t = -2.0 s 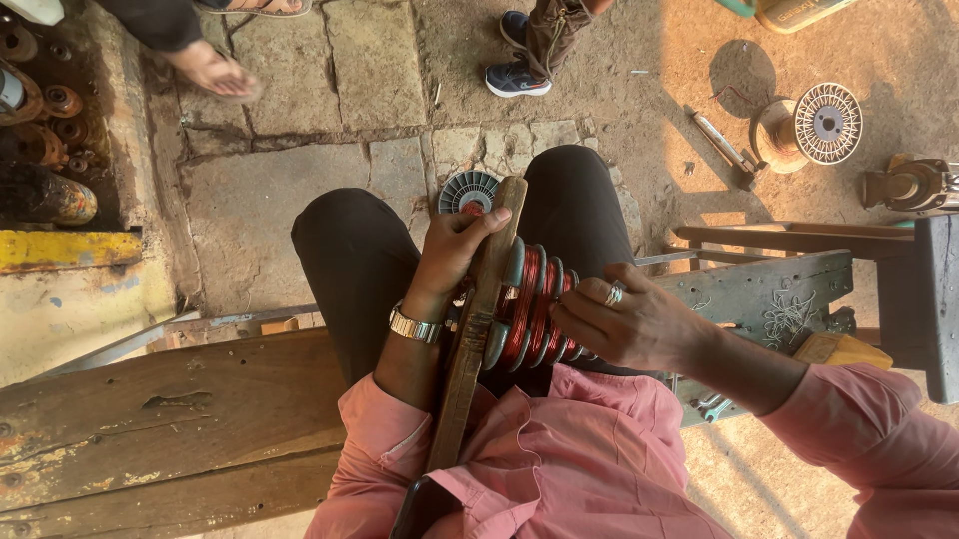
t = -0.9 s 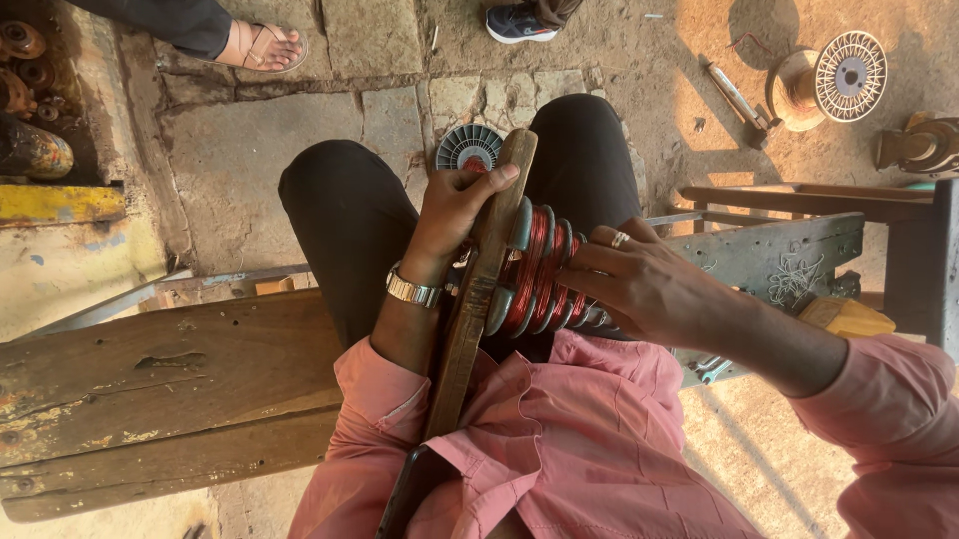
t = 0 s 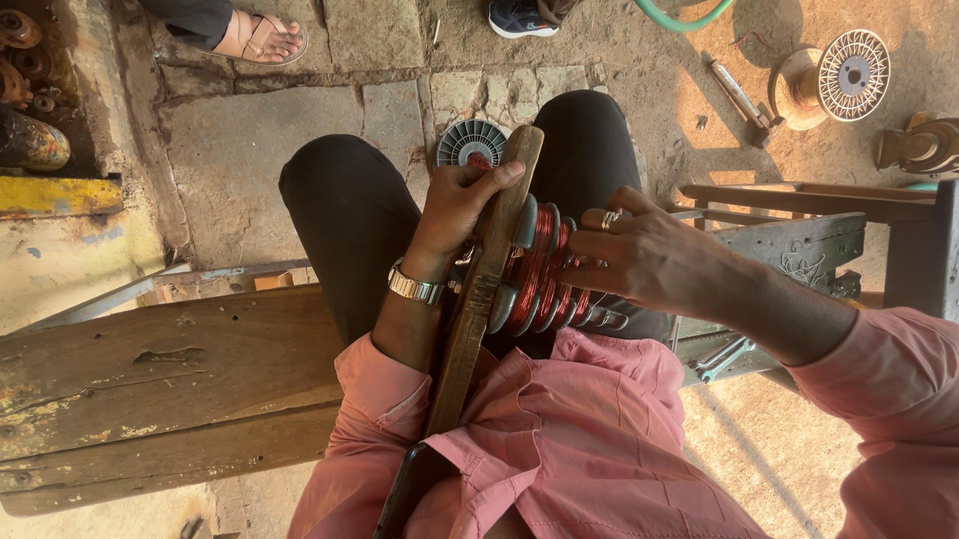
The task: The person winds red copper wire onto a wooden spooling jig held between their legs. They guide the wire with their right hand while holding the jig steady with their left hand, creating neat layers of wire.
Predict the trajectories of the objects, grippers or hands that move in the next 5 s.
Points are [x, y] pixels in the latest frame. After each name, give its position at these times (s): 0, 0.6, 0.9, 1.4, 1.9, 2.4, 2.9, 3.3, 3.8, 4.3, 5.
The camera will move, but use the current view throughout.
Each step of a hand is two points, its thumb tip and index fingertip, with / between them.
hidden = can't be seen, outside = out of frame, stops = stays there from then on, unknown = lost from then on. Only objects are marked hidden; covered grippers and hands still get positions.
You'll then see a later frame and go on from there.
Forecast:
wooden winding jig with red copper wire coils: [512, 273] [512, 272] [511, 271] [509, 271] [508, 272] [505, 278] [513, 281] [510, 281] [488, 277] [513, 281] [461, 273]
left hand: [513, 166]/[507, 199] [516, 171]/[508, 203] [513, 169]/[507, 201] [511, 168]/[505, 200] [509, 167]/[505, 203] [507, 175]/[498, 209] [506, 177]/[497, 215] [501, 175]/[500, 210] [473, 170]/[469, 193] [499, 178]/[507, 193] [427, 145]/[437, 186]
right hand: [599, 275]/[557, 277] [596, 299]/[545, 283] [594, 297]/[550, 286] [590, 281]/[566, 275] [594, 284]/[569, 270] [583, 290]/[572, 275] [573, 291]/[587, 292] [568, 295]/[576, 287] [512, 411]/[502, 364] outside/[317, 511] [637, 291]/[626, 276]

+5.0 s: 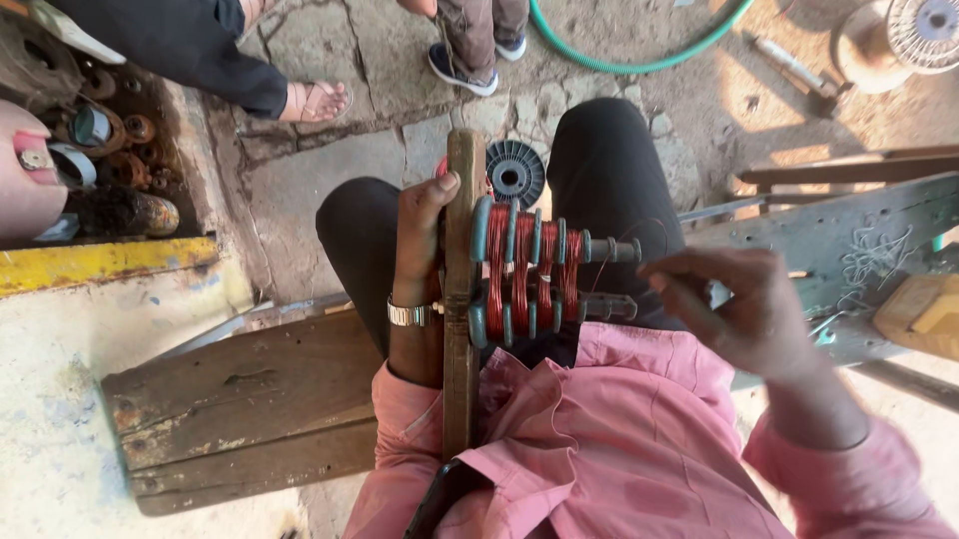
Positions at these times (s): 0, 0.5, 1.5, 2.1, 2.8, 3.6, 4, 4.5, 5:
wooden winding jig with red copper wire coils: [493, 280] [498, 276] [533, 271] stops
left hand: [451, 168]/[465, 202] [457, 179]/[456, 213] [512, 174]/[513, 190] [516, 176]/[502, 212] stops
right hand: [653, 285]/[643, 272] [593, 276]/[581, 277] [620, 277]/[606, 282] [616, 282]/[602, 294] [606, 284]/[608, 301] [631, 287]/[617, 289] [630, 288]/[613, 283] [621, 285]/[611, 290] [621, 286]/[612, 291]

